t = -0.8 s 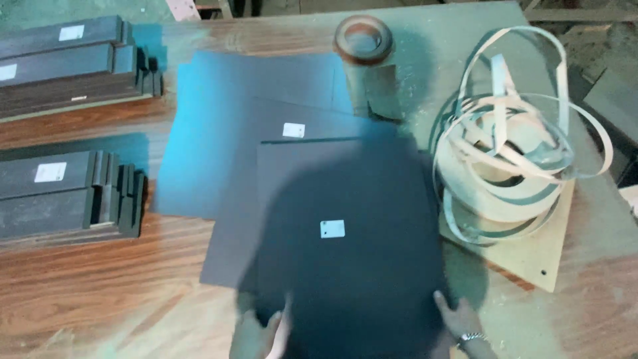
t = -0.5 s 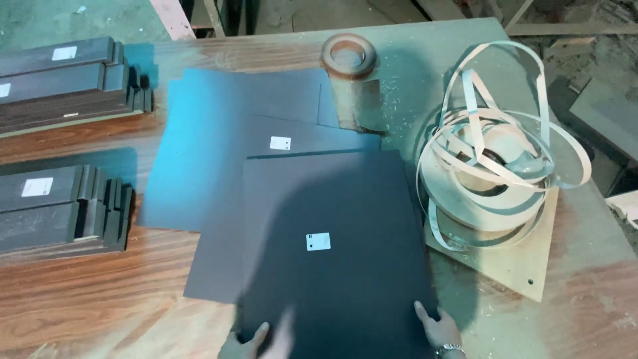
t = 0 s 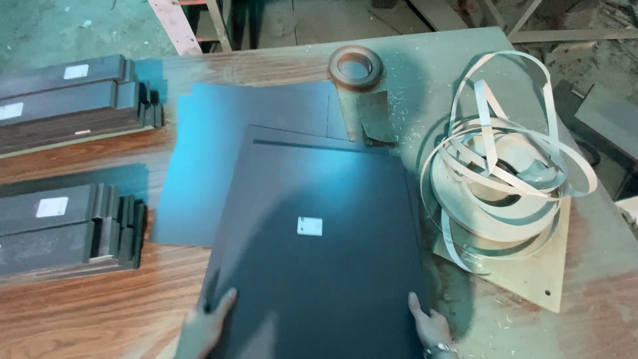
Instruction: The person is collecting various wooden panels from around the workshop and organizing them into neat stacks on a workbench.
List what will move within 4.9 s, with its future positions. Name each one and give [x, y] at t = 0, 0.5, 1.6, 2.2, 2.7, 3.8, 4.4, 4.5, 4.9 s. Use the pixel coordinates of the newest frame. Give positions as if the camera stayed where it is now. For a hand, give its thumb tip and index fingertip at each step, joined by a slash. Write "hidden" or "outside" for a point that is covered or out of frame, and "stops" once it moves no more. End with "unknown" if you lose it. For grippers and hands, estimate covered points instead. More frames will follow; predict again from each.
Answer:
stack of dark grey panels with white label: [319, 254] [297, 221] [245, 164] [250, 163] [259, 142] [278, 172] hidden hidden hidden
left hand: [233, 289]/[221, 312] [228, 272]/[208, 284] [185, 217]/[159, 225] [192, 220]/[167, 236] [208, 200]/[179, 215] [352, 290]/[339, 257] [594, 358]/[597, 314] outside outside
right hand: [409, 288]/[430, 314] [370, 279]/[395, 284] [323, 211]/[355, 211] [324, 208]/[345, 230] [346, 172]/[374, 182] [415, 304]/[436, 276] outside outside outside

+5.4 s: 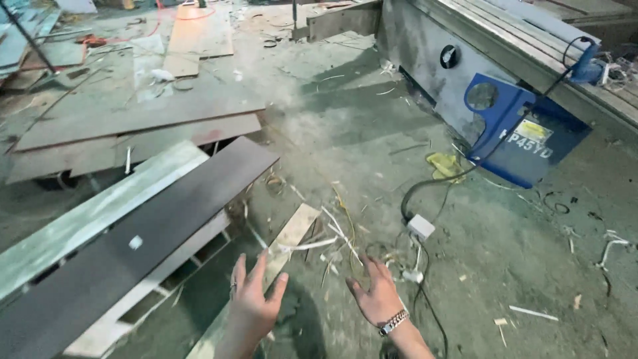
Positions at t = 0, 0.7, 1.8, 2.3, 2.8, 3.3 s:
left hand: [285, 275]/[267, 252] [299, 101]/[283, 97] [247, 3]/[235, 7] outside outside outside
right hand: [349, 277]/[359, 256] [337, 108]/[340, 101] [265, 13]/[264, 12] outside outside outside

